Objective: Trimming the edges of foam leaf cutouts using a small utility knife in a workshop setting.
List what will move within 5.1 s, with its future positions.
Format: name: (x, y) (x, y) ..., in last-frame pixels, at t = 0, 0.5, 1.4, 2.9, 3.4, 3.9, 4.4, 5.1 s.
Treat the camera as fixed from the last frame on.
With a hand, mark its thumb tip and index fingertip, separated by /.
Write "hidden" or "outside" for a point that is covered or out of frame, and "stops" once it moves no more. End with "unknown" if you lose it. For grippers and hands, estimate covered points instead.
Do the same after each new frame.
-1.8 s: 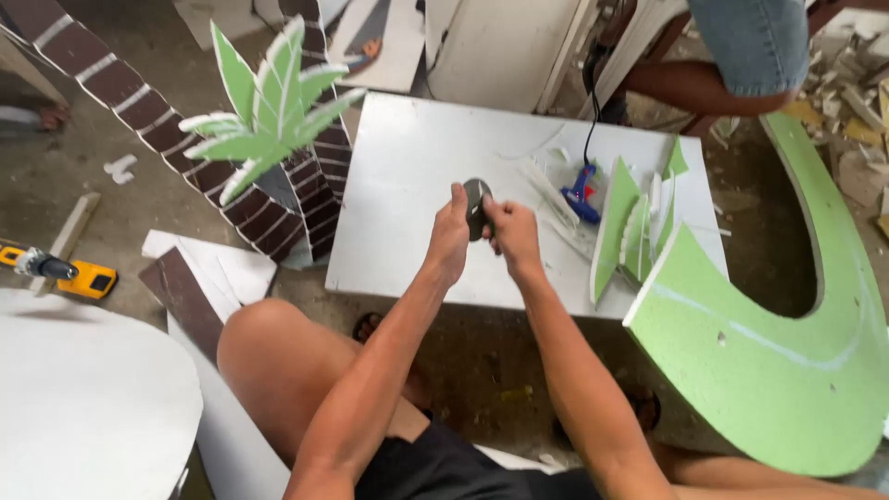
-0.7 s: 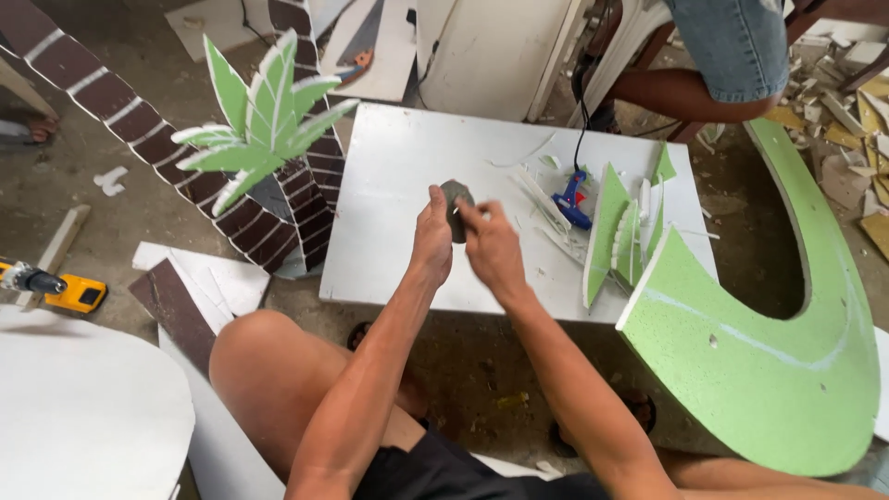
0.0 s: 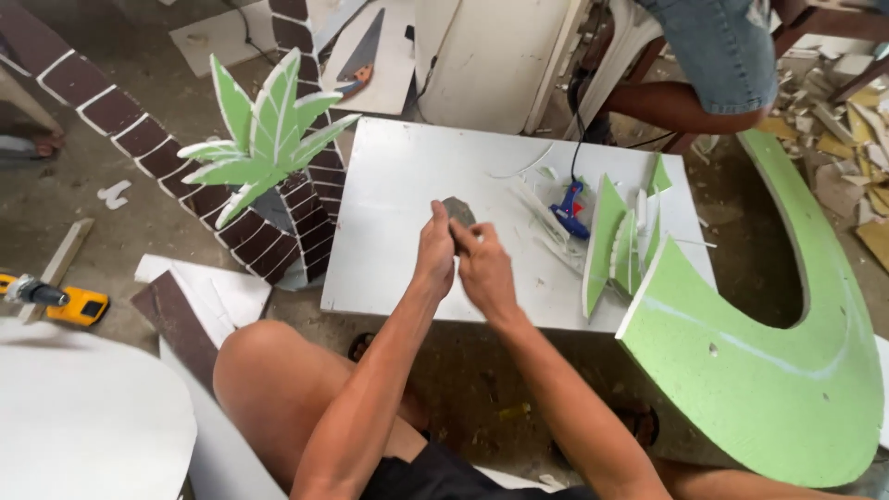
round gray grinding disc: (457, 219) (457, 227) (460, 217) (445, 230) (449, 219) hidden hidden (458, 238)
green-handled utility knife: (465, 232) (468, 245) (471, 211) hidden hidden (543, 216) (562, 262) (582, 309)
notched green foam leaf: (625, 253) (625, 253) (625, 253) (611, 245) (630, 202) (516, 165) (484, 203) (470, 207)
triangular green foam piece: (603, 242) (603, 242) (603, 242) (603, 242) (603, 242) (603, 242) (600, 229) (562, 236)
left hand: (431, 204)/(465, 210) (431, 204)/(462, 209) (439, 196)/(476, 216) (447, 224)/(419, 208) (484, 222)/(472, 205) (482, 207)/(478, 199) (452, 226)/(448, 223) (438, 232)/(433, 232)
right hand: (462, 248)/(446, 222) (465, 263)/(450, 242) (472, 212)/(473, 232) (602, 229)/(634, 227) (613, 187)/(643, 190) (521, 142)/(536, 153) (587, 234)/(613, 241) (558, 250)/(561, 253)

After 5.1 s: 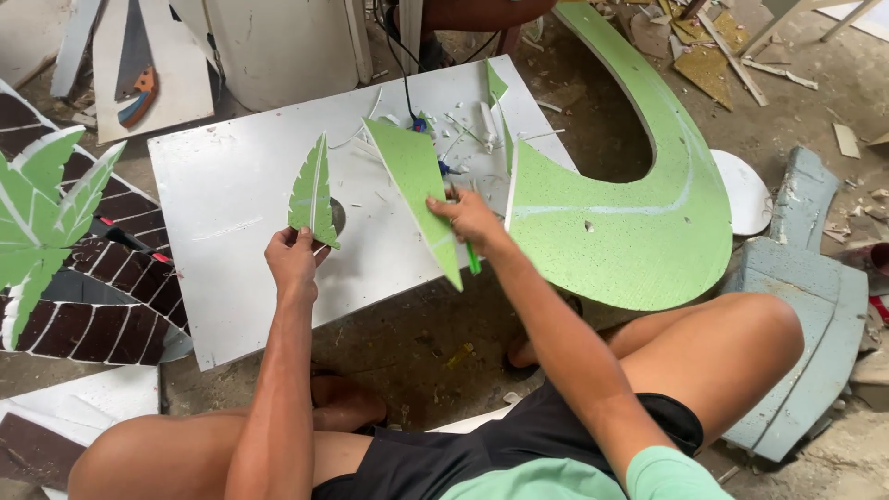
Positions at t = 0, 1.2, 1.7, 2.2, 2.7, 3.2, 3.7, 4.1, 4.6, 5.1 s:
green-handled utility knife: (472, 247) hidden (156, 112) (21, 33) (36, 44) (58, 45) (56, 46) (60, 47) (87, 58) (291, 221)
notched green foam leaf: (313, 194) (262, 140) outside outside outside outside outside outside outside (195, 108)
triangular green foam piece: (418, 187) (367, 179) stops
left hand: (303, 229)/(299, 230) (252, 186)/(242, 172) outside outside outside outside outside outside outside (192, 159)/(188, 140)
right hand: (427, 201)/(433, 201) (435, 183)/(467, 162) (28, 70)/(38, 66) outside outside outside outside outside outside (221, 206)/(235, 203)

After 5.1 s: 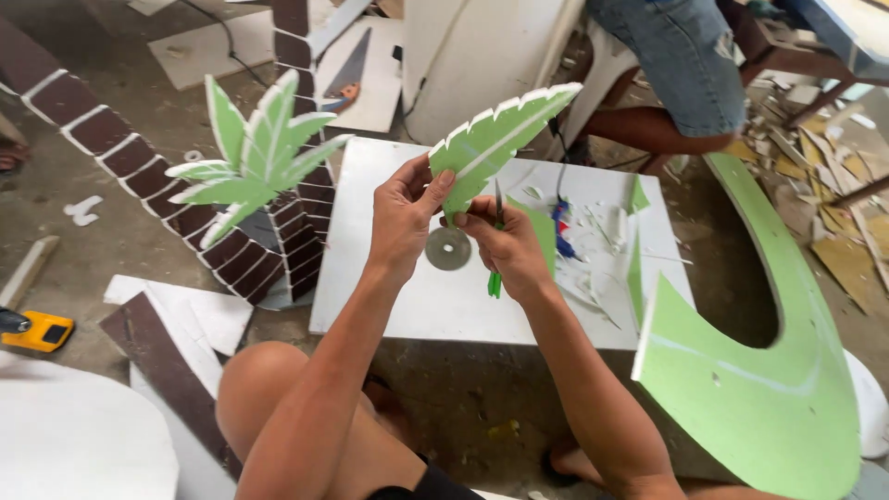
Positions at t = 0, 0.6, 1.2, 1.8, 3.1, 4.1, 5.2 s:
green-handled utility knife: (497, 247) (569, 277) (531, 270) (527, 217) (498, 253) (484, 230) (491, 234)
notched green foam leaf: (493, 142) (506, 198) (478, 253) (481, 251) (471, 246) (464, 236) (470, 241)
left hand: (454, 172)/(447, 154) (485, 228)/(472, 218) (478, 221)/(479, 214) (481, 220)/(473, 207) (466, 215)/(458, 203) stops
right hand: (453, 214)/(461, 215) (569, 245)/(578, 218) (523, 289)/(535, 253) (525, 230)/(526, 200) (503, 270)/(500, 248) (484, 268)/(484, 228) (492, 257)/(495, 229)

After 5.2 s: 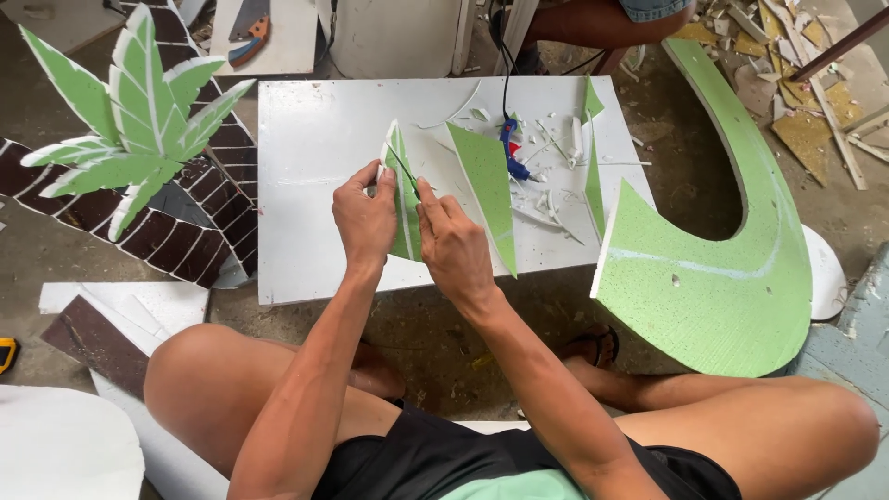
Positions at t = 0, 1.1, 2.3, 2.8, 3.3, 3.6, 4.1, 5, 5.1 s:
green-handled utility knife: (414, 185) (414, 192) (464, 178) (485, 137) (461, 148) (450, 152) (412, 160) (408, 180) (409, 184)
notched green foam leaf: (401, 197) (399, 197) (415, 204) (419, 209) (396, 175) stops
left hand: (384, 172)/(377, 163) (385, 173)/(375, 164) (400, 175)/(398, 166) (410, 187)/(403, 176) (380, 168)/(369, 151) (379, 168)/(370, 155) stops
right hand: (420, 209)/(418, 178) (424, 217)/(418, 188) (442, 186)/(452, 172) (471, 144)/(466, 153) (469, 172)/(456, 160) (461, 175)/(455, 159) (420, 174)/(413, 155) (421, 198)/(413, 178) (420, 201)/(414, 182)

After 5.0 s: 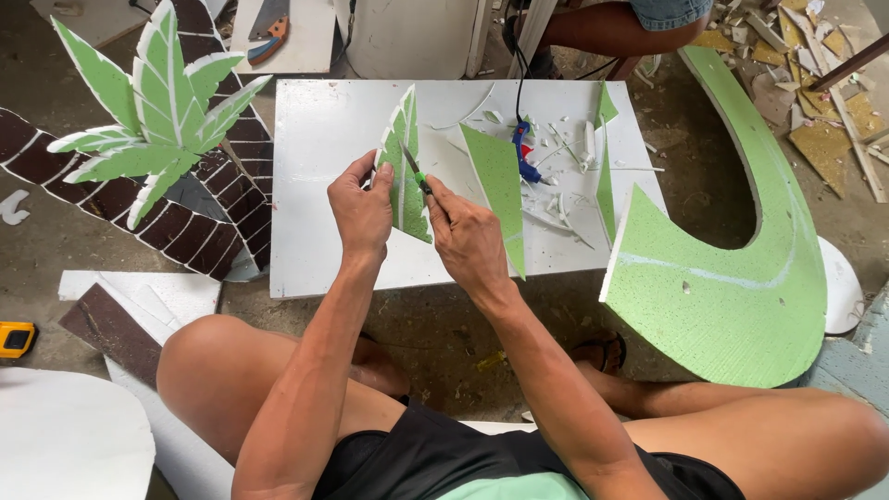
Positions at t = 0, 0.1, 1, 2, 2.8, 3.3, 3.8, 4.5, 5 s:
green-handled utility knife: (420, 178) (420, 182) (411, 159) (415, 181) (414, 168) (414, 194) (420, 210) (398, 167) (399, 175)
right hand: (432, 196)/(424, 177) (431, 199)/(425, 181) (424, 191)/(415, 155) (432, 217)/(423, 179) (425, 181)/(420, 162) (424, 212)/(420, 191) (433, 226)/(429, 208) (418, 199)/(403, 164) (417, 208)/(401, 172)

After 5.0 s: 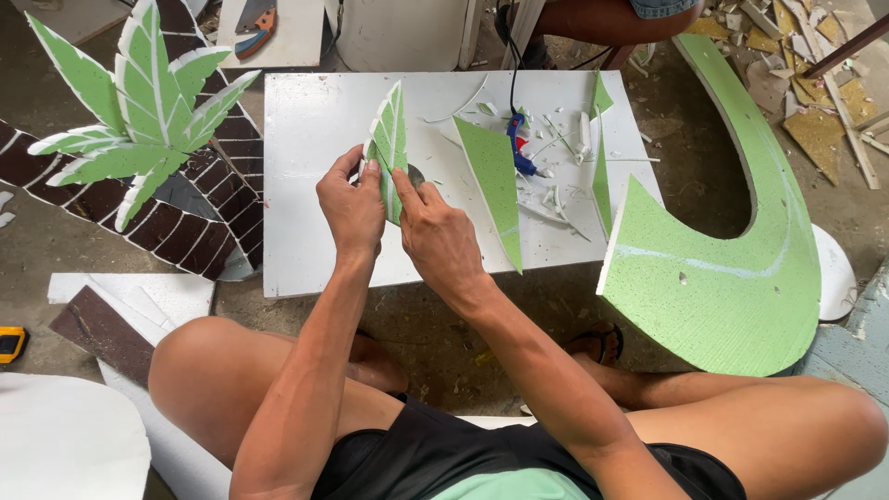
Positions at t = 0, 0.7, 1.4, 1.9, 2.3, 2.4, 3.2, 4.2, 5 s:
green-handled utility knife: (392, 169) (432, 186) (413, 180) (447, 177) (431, 151) (436, 165) (405, 166) (413, 216) (394, 164)
notched green foam leaf: (389, 150) (392, 153) (398, 157) (399, 149) (411, 141) (404, 138) (405, 133) (397, 138) (394, 127)
left hand: (367, 164)/(362, 147) (366, 161)/(361, 142) (373, 162)/(369, 146) (372, 163)/(367, 140) (392, 172)/(377, 145) (384, 168)/(370, 141) (379, 163)/(374, 146) stops
right hand: (410, 203)/(393, 167) (446, 206)/(446, 180) (425, 191)/(418, 178) (435, 193)/(442, 185) (412, 173)/(421, 183) (422, 185)/(430, 196) (416, 184)/(411, 161) (427, 237)/(418, 214) (412, 198)/(397, 160)

